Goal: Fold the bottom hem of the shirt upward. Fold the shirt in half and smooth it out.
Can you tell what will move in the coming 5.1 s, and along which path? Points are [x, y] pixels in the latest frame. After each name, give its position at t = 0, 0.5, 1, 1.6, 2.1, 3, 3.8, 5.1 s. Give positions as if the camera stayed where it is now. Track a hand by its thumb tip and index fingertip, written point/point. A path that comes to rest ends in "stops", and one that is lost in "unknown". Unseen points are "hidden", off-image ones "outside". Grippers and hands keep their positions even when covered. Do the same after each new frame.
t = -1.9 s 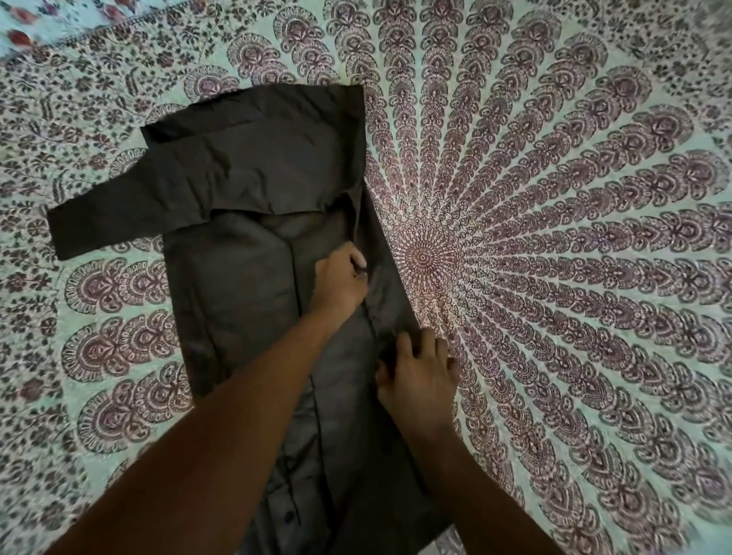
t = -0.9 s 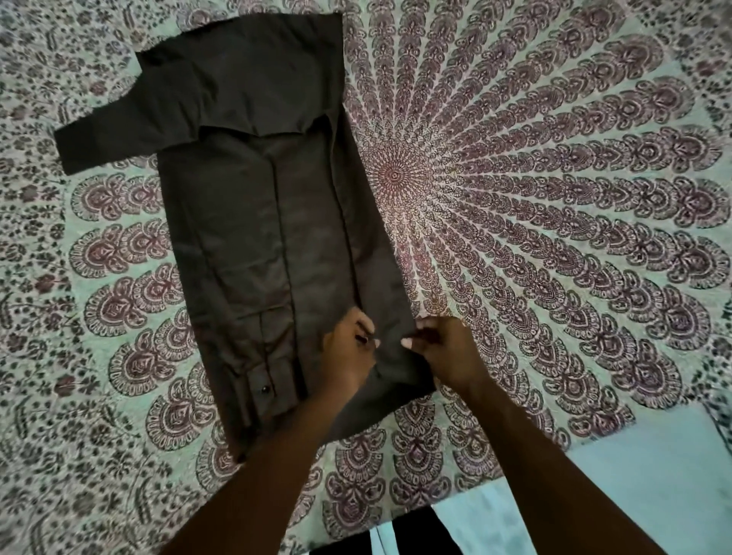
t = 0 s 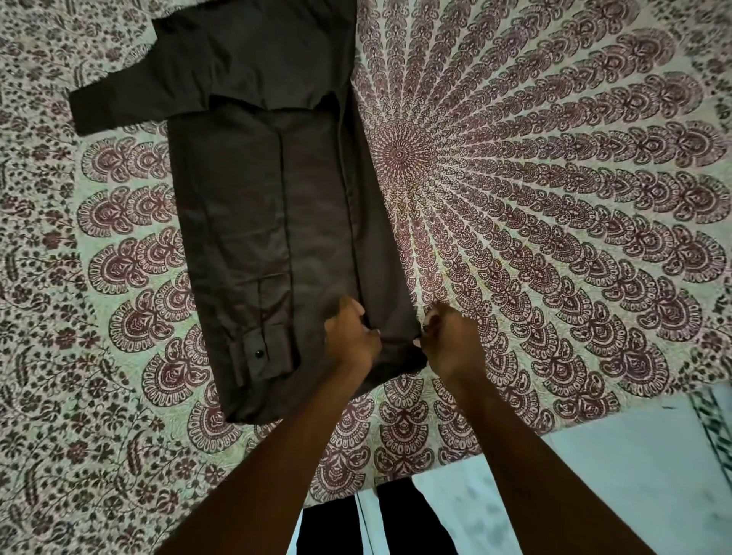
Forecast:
dark brown long-sleeved shirt: [288, 195] [286, 194] [280, 191] [292, 209] [292, 184] [279, 164] [286, 163] [278, 167]
left hand: [377, 331]/[361, 315] [369, 269]/[368, 224] [339, 201]/[348, 183] [328, 144]/[336, 125] [303, 105]/[303, 78] [265, 49]/[254, 5] [320, 36]/[311, 8] [230, 52]/[212, 30]
right hand: [418, 339]/[428, 329] [395, 321]/[393, 300] [376, 249]/[373, 224] [353, 186]/[352, 166] [348, 116]/[343, 106] [338, 108]/[334, 76] [329, 101]/[336, 77] [300, 79]/[310, 47]

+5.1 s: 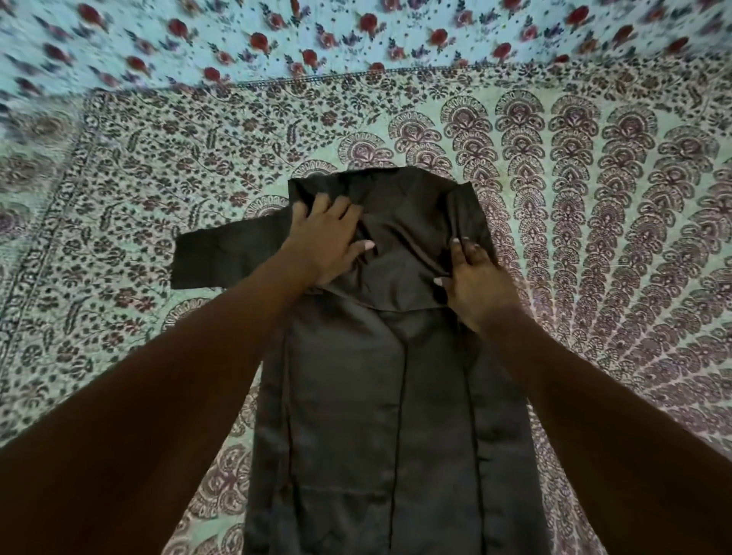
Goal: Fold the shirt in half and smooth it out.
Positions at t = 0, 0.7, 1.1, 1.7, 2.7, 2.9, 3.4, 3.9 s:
dark brown long-sleeved shirt: [389, 378] [391, 367] [391, 372] [385, 382] [423, 407] [424, 407] [406, 410] [403, 433]
left hand: [369, 240]/[353, 207] [290, 219]/[278, 201] [244, 234]/[231, 235] [539, 405]/[540, 405] [466, 264]/[474, 231] [456, 248]/[464, 226] [439, 279]/[414, 253] [428, 336]/[416, 322]
right hand: [440, 275]/[459, 239] [424, 265]/[458, 229] [422, 265]/[454, 232] [459, 274]/[447, 288] [515, 411]/[513, 389] [529, 453]/[534, 451] [497, 450]/[487, 438] [509, 512]/[502, 483]

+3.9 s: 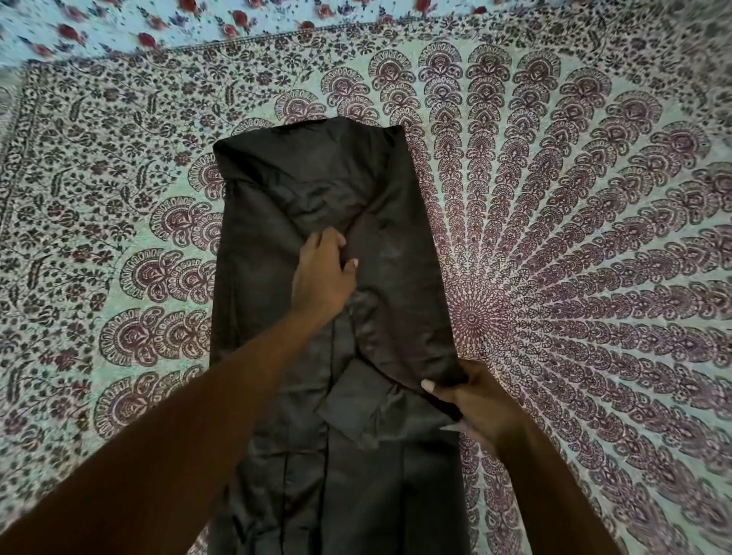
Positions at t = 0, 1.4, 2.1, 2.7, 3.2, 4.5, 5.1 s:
dark brown long-sleeved shirt: [334, 338] [335, 381] [338, 367] [337, 366] [342, 349] [333, 319] [338, 315]
left hand: [354, 259]/[343, 248] [390, 491]/[392, 481] [392, 540]/[387, 519] [380, 454]/[374, 432] [384, 316]/[373, 245] [378, 307]/[366, 226] [380, 306]/[366, 225]
right hand: [418, 386]/[416, 368] [442, 481]/[435, 460] [447, 545]/[451, 517] [441, 432]/[464, 425] [413, 244]/[428, 209] [407, 120]/[413, 134] [393, 158]/[406, 149]

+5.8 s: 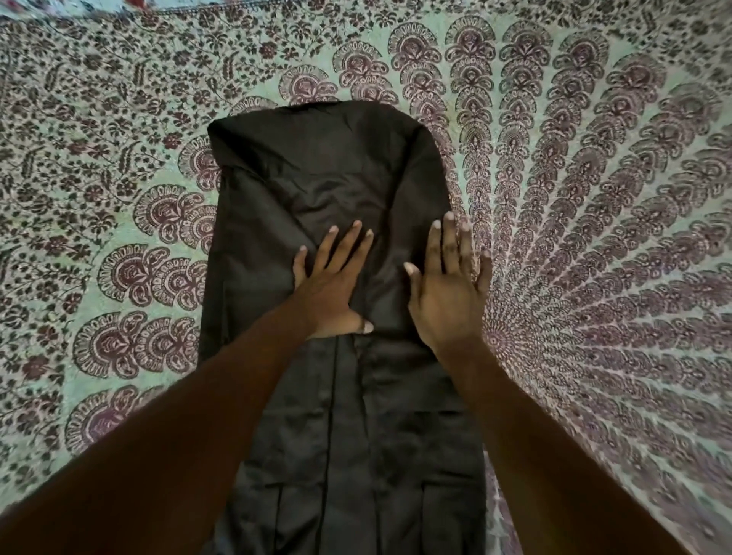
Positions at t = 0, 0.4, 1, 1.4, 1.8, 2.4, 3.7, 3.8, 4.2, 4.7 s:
dark brown long-sleeved shirt: [343, 349] [341, 356] [347, 346] [342, 359] [340, 373] [330, 397] stops
left hand: [377, 328]/[369, 232] [377, 260]/[376, 244] [376, 221]/[366, 226] [379, 352]/[373, 345] [422, 533]/[375, 481] outside outside outside outside outside
right hand: [414, 264]/[443, 228] [418, 330]/[443, 296] [423, 332]/[444, 296] [437, 380]/[454, 355] [446, 492]/[484, 471] outside outside outside outside outside

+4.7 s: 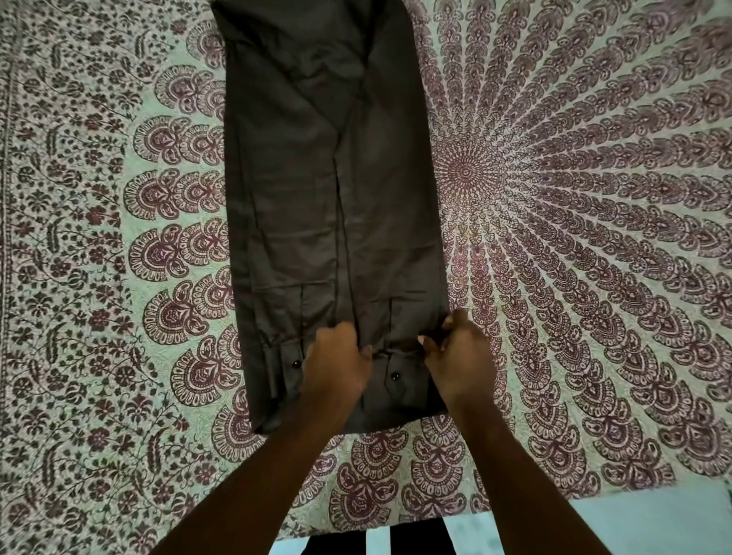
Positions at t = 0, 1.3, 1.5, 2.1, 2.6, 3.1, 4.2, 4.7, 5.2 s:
dark brown long-sleeved shirt: [335, 200] [330, 210] [328, 213] [333, 223] [335, 207] [333, 196] [327, 219] stops
left hand: [367, 344]/[351, 346] [339, 395]/[337, 373] [331, 368]/[327, 360] [329, 302]/[314, 253] [326, 176]/[302, 134] [325, 167]/[295, 113] [298, 349]/[239, 333] [277, 373]/[244, 355] [247, 399]/[280, 367]
right hand: [422, 336]/[444, 325] [362, 358]/[384, 345] [363, 346]/[377, 327] [350, 285]/[358, 259] [340, 165]/[352, 132] [346, 147]/[355, 105] [387, 339]/[432, 307] [395, 360]/[432, 336] [450, 386]/[409, 346]

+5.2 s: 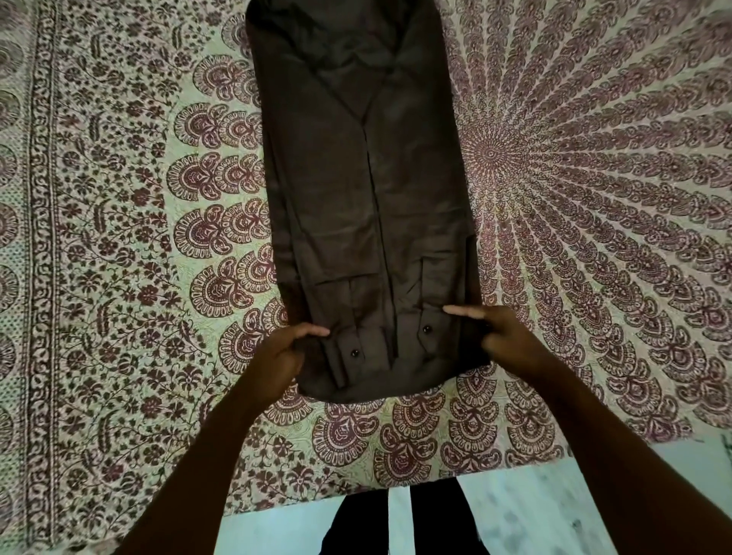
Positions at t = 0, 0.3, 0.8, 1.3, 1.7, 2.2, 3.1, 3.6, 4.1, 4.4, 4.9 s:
dark brown long-sleeved shirt: [368, 189] [368, 190] [366, 172] [365, 127] [364, 105] [361, 102] [355, 102] [358, 110] [347, 24] [344, 17] [341, 33]
left hand: [300, 362]/[330, 331] [293, 365]/[320, 311] [307, 322]/[320, 292] [299, 231]/[301, 223] [293, 158]/[296, 174] [300, 161]/[274, 155] [297, 246]/[317, 212] [275, 244]/[296, 206] [254, 72]/[259, 53] outside outside
right hand: [486, 348]/[446, 313] [455, 336]/[447, 304] [452, 301]/[448, 288] [451, 224]/[444, 212] [440, 145]/[434, 147] [424, 135]/[445, 135] [439, 163]/[435, 136] [455, 225]/[442, 198] [453, 51]/[460, 34] outside outside

